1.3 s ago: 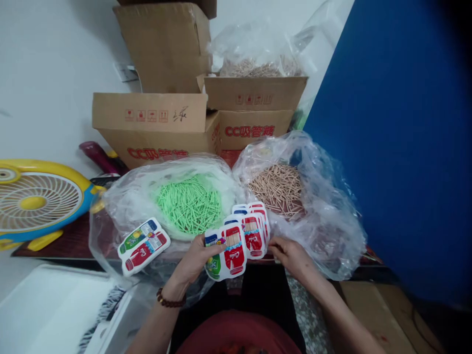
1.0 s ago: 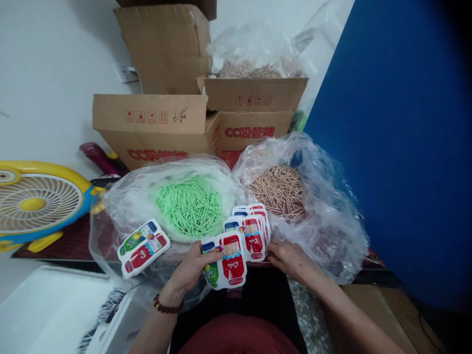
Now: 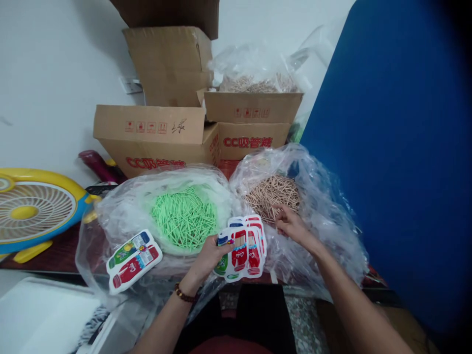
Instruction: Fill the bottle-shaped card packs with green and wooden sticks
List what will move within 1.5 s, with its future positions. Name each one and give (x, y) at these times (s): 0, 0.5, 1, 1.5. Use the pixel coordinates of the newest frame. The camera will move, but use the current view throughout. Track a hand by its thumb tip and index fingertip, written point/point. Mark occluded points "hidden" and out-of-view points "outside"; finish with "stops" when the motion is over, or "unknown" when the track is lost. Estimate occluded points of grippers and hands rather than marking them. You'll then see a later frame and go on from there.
filled bottle-shaped card pack: (232, 254) (238, 254) (242, 256) (248, 258)
stack of filled bottle-shaped card packs: (254, 241) (254, 241) (246, 241) (246, 250)
left hand: (239, 246)/(238, 243) (241, 247)/(241, 242) (240, 246)/(233, 234) (245, 253)/(228, 228)
right hand: (277, 223)/(271, 210) (265, 216)/(263, 212) (258, 226)/(258, 229) (250, 273)/(256, 247)

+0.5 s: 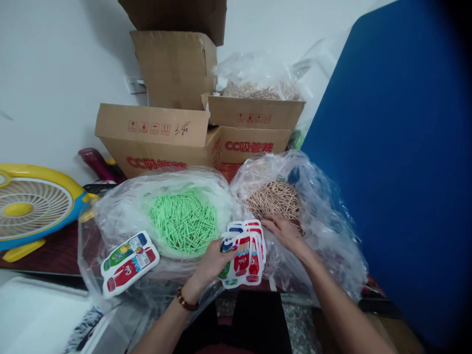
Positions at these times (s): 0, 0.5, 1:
filled bottle-shaped card pack: (238, 260) (241, 261) (248, 264)
stack of filled bottle-shaped card packs: (254, 243) (247, 246) (247, 256)
left hand: (241, 252)/(241, 247) (240, 250)/(233, 238) (245, 258)/(228, 232)
right hand: (265, 221)/(263, 217) (258, 231)/(258, 234) (249, 278)/(256, 253)

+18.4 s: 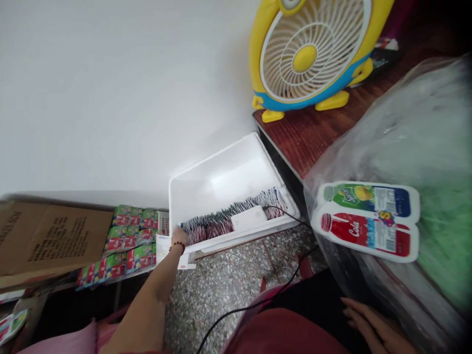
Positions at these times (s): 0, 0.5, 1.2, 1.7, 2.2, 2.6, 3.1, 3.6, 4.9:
bottle-shaped Cola card pack: (367, 220) (367, 220) (367, 220) (367, 220) (367, 220) (367, 220) (367, 220) (369, 216) outside
left hand: (187, 234)/(183, 231) (193, 231)/(190, 228) (192, 229)/(188, 226) (193, 220)/(190, 216) (207, 204)/(206, 203) outside outside (390, 187)/(381, 180) outside

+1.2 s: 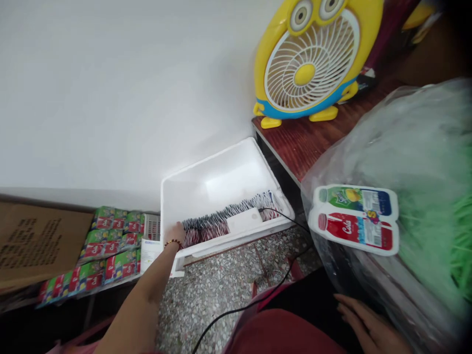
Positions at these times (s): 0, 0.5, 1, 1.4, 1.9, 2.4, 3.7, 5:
bottle-shaped Cola card pack: (355, 219) (355, 219) (355, 219) (355, 219) (355, 219) (361, 215) outside outside
left hand: (186, 231)/(182, 228) (188, 222)/(185, 218) (205, 206)/(203, 204) (452, 256)/(454, 258) outside/(466, 214) (379, 190)/(372, 184) outside outside
right hand: (344, 315)/(335, 299) (348, 317)/(334, 300) (345, 321)/(326, 303) outside unknown

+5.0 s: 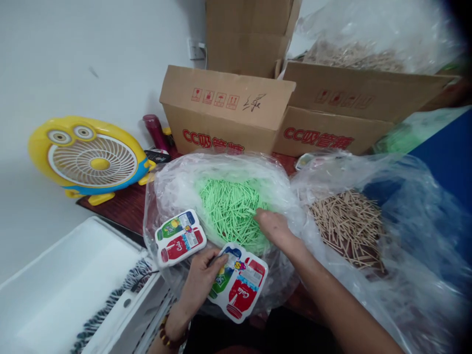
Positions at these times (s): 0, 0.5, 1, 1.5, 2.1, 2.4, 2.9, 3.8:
bottle-shaped Cola card pack: (237, 281) (238, 278) (243, 278) (254, 286) (260, 268) (258, 264) (251, 244) (257, 235)
small bunch of green sticks: hidden (257, 211) (267, 229) (277, 227) (262, 231) (250, 225) (243, 215) (248, 219)
left hand: (227, 257)/(227, 265) (228, 254)/(228, 261) (233, 255)/(232, 262) (244, 252)/(239, 264) (247, 241)/(246, 245) (243, 236)/(243, 239) (231, 224)/(232, 225) (248, 227)/(250, 226)
right hand: (256, 217)/(256, 219) (257, 218)/(254, 224) (261, 234)/(259, 235) (280, 222)/(279, 220) (265, 217)/(257, 222) (251, 211)/(241, 215) (247, 200)/(239, 204) (269, 222)/(268, 223)

